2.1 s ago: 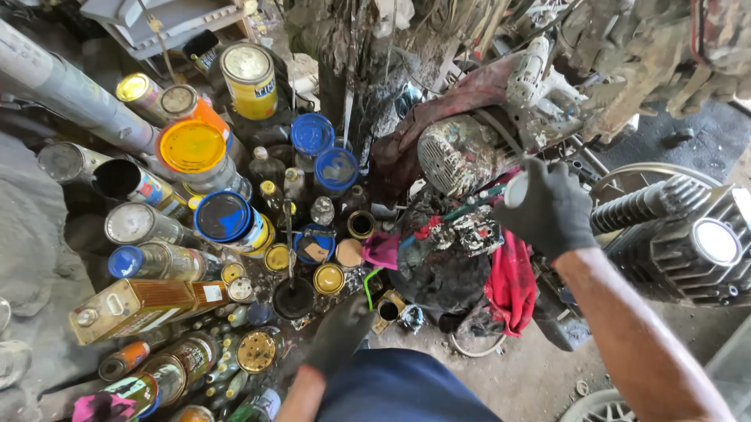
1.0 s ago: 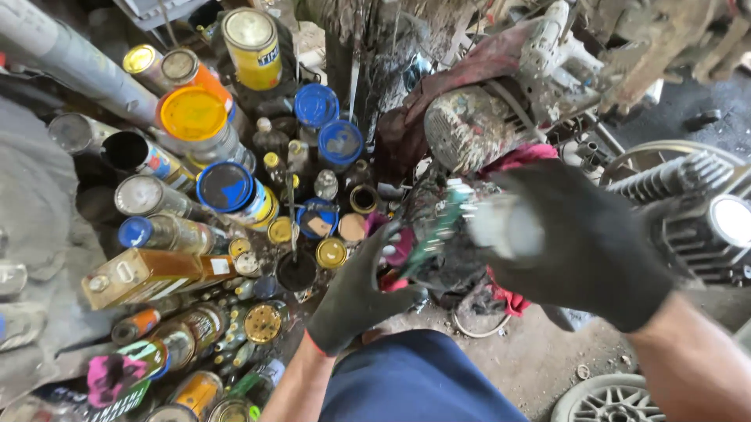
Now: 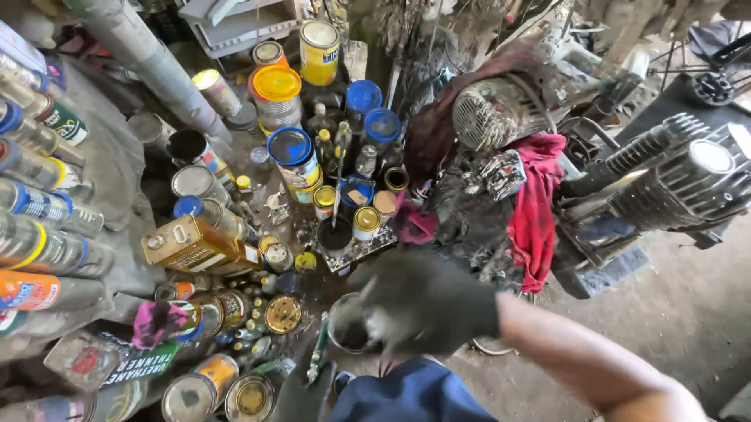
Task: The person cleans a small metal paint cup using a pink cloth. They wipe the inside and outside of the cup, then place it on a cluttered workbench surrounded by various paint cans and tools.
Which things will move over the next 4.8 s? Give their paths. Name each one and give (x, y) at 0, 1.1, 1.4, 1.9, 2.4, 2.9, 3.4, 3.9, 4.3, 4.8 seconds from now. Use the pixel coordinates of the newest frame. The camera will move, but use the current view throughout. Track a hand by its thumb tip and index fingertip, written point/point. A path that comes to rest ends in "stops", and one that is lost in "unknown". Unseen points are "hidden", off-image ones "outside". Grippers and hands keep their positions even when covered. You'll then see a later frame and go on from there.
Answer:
green spray gun with metal cup: (340, 328) (328, 313) (310, 336) (312, 331) (294, 322) (238, 338) (218, 390) hidden hidden hidden
paint-stained pink cloth: (413, 222) (413, 222) (413, 222) (411, 233) (393, 248) (323, 271) (278, 288) outside (216, 409) (221, 418)
left hand: (331, 362)/(314, 328) (324, 343)/(298, 322) (314, 368)/(281, 349) (313, 358)/(284, 337) (294, 359)/(269, 338) (247, 375)/(217, 363) outside/(199, 416) (264, 409)/(231, 384) outside/(219, 411) outside/(197, 411)
right hand: (389, 351)/(370, 322) (420, 233)/(421, 217) (411, 239)/(413, 243) (416, 245)/(411, 241) (412, 261)/(400, 250) (371, 248)/(358, 240) (326, 259)/(315, 254) outside outside/(266, 416) (266, 329)/(260, 354)

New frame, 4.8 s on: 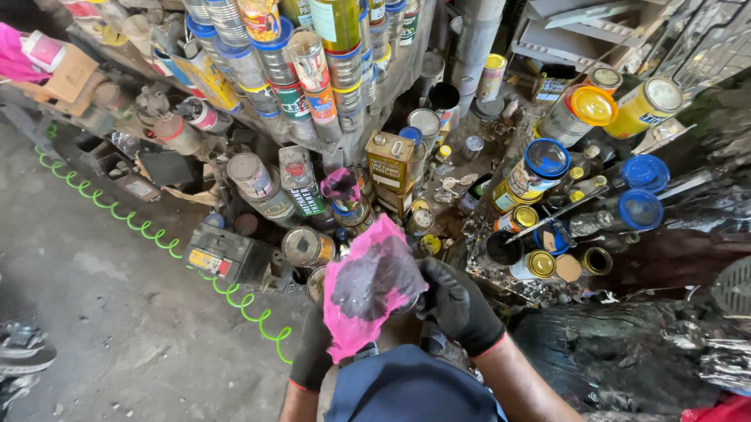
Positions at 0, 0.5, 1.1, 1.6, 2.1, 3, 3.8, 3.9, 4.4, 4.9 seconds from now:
green spray gun with metal cup: hidden hidden (349, 271) (368, 299) (358, 314) (354, 304) (347, 305) (345, 304) (335, 299) (342, 302)
paint-stained pink cloth: (371, 284) (365, 285) (379, 304) (421, 287) (404, 295) (408, 297) (395, 303) (393, 303) (390, 299) (383, 296)
left hand: (367, 314)/(361, 263) (348, 284)/(343, 253) (362, 321)/(349, 276) (379, 326)/(370, 292) (370, 330)/(362, 294) (364, 329)/(350, 293) (359, 328)/(343, 292) (357, 327)/(341, 292) (346, 322)/(331, 286) (352, 325)/(336, 287)
right hand: (436, 262)/(409, 273) (433, 279)/(422, 294) (452, 291)/(418, 292) (458, 257)/(455, 256) (442, 278)/(437, 255) (434, 288)/(453, 281) (428, 295)/(461, 291) (427, 297)/(459, 274) (444, 294)/(470, 281) (402, 295)/(435, 259)

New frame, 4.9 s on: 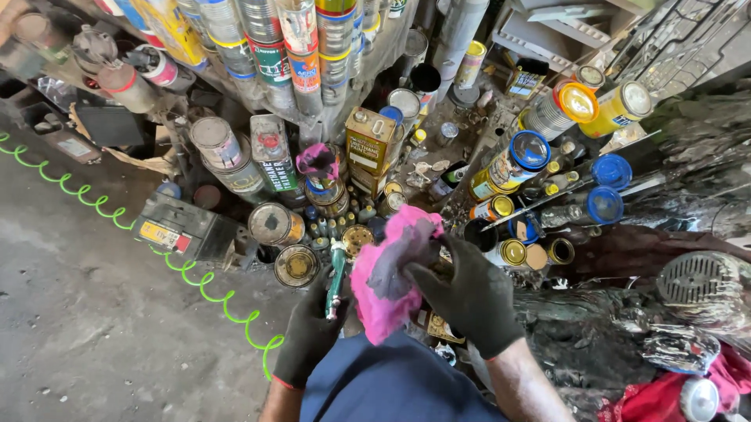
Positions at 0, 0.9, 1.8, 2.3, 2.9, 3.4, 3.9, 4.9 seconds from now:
green spray gun with metal cup: (338, 279) (378, 250) (360, 295) (345, 321) (345, 324) (346, 332) (355, 331) (349, 322)
paint-stained pink cloth: (393, 272) (429, 233) (410, 237) (393, 248) (395, 247) (390, 257) (398, 256) (406, 255)
left hand: (348, 302)/(332, 264) (387, 312)/(336, 245) (402, 302)/(403, 235) (395, 305)/(386, 238) (407, 302)/(407, 244) (410, 310)/(410, 240) (421, 300)/(387, 215) (407, 292)/(398, 224)
right hand: (411, 271)/(443, 237) (447, 248)/(439, 237) (439, 205)/(437, 220) (437, 210)/(434, 214) (401, 267)/(413, 211) (408, 255)/(400, 230) (422, 245)/(413, 225) (453, 233)/(443, 216)

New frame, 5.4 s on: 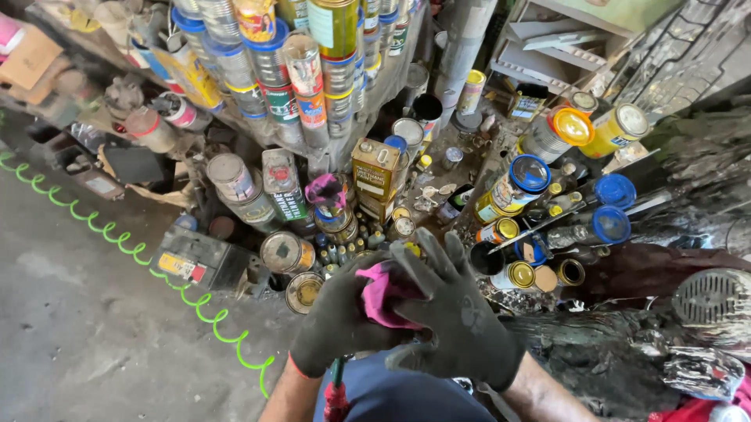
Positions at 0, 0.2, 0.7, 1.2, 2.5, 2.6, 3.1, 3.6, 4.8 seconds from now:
green spray gun with metal cup: (338, 366) (337, 375) (344, 378) (343, 388) (354, 376) (362, 369) (407, 277) (399, 289) (416, 255)
paint-stained pink cloth: (385, 294) (391, 304) (404, 309) (399, 310) (406, 302) (406, 295) (395, 247) (401, 235) (435, 207)
long thin stirring stick: (536, 227) (536, 227) (536, 227) (536, 227) (536, 227) (536, 227) (536, 227) (509, 239) (534, 247)
left hand: (411, 335)/(404, 260) (409, 343)/(407, 266) (412, 345)/(413, 278) (419, 351)/(417, 281) (418, 344)/(416, 278) (420, 341)/(412, 271) (417, 280)/(425, 240) (415, 266)/(414, 228) (441, 237)/(451, 202)
right hand: (391, 363)/(401, 315) (396, 347)/(397, 303) (412, 311)/(434, 234) (410, 308)/(392, 252) (419, 318)/(424, 250) (429, 324)/(437, 255) (536, 269)/(527, 261) (515, 233)/(511, 237) (513, 262)/(512, 266)

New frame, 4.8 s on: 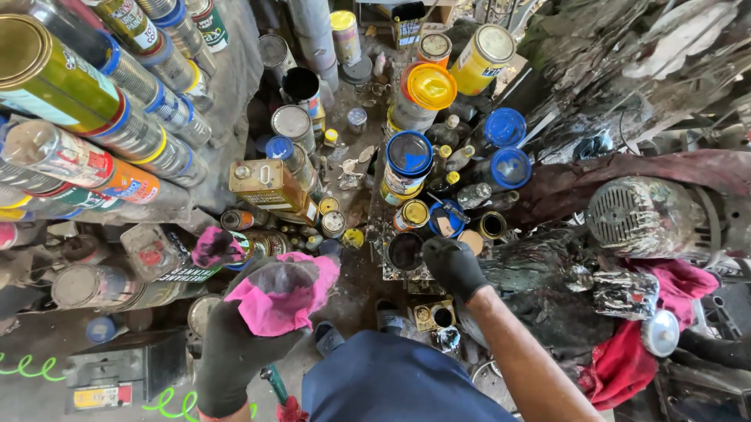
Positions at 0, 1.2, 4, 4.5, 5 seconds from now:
green spray gun with metal cup: (275, 373) (307, 370) (212, 380) (198, 384) (184, 389)
paint-stained pink cloth: (282, 292) (309, 293) (249, 304) (242, 306) (236, 308)
open can of black paint: (406, 251) (406, 251) (406, 251) (407, 271) (407, 275)
long thin stirring stick: (437, 234) (452, 280) (503, 189) stops
left hand: (304, 323)/(299, 276) (329, 334)/(316, 278) (253, 348)/(257, 286) unknown
right hand: (426, 250)/(427, 252) (461, 289)/(457, 281) (400, 289)/(410, 302) (378, 278)/(435, 269) (388, 279)/(426, 268)

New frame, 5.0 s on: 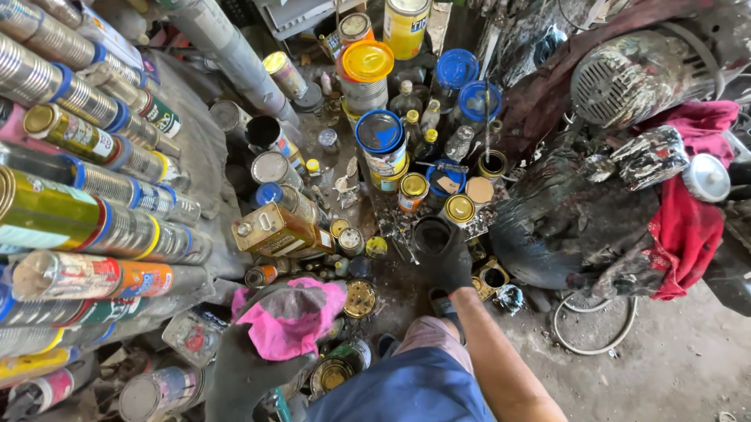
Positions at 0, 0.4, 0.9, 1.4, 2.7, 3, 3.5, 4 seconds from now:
green spray gun with metal cup: (277, 401) (283, 395) (293, 408) outside (295, 420) stops
paint-stained pink cloth: (291, 316) (304, 304) (329, 314) (326, 329) (325, 324) stops
open can of black paint: (432, 237) (413, 260) (310, 305) (251, 360) (247, 352) (235, 360) (227, 364) (228, 364)
left hand: outside/(285, 386) (319, 342)/(308, 286) (344, 352)/(327, 288) (345, 361)/(322, 300) (344, 355)/(318, 293) stops
right hand: (418, 251)/(447, 225) (420, 274)/(443, 223) (402, 301)/(384, 203) (372, 327)/(334, 230) (383, 320)/(323, 231) (377, 319)/(318, 235) (373, 323)/(312, 235) (369, 320)/(311, 236)

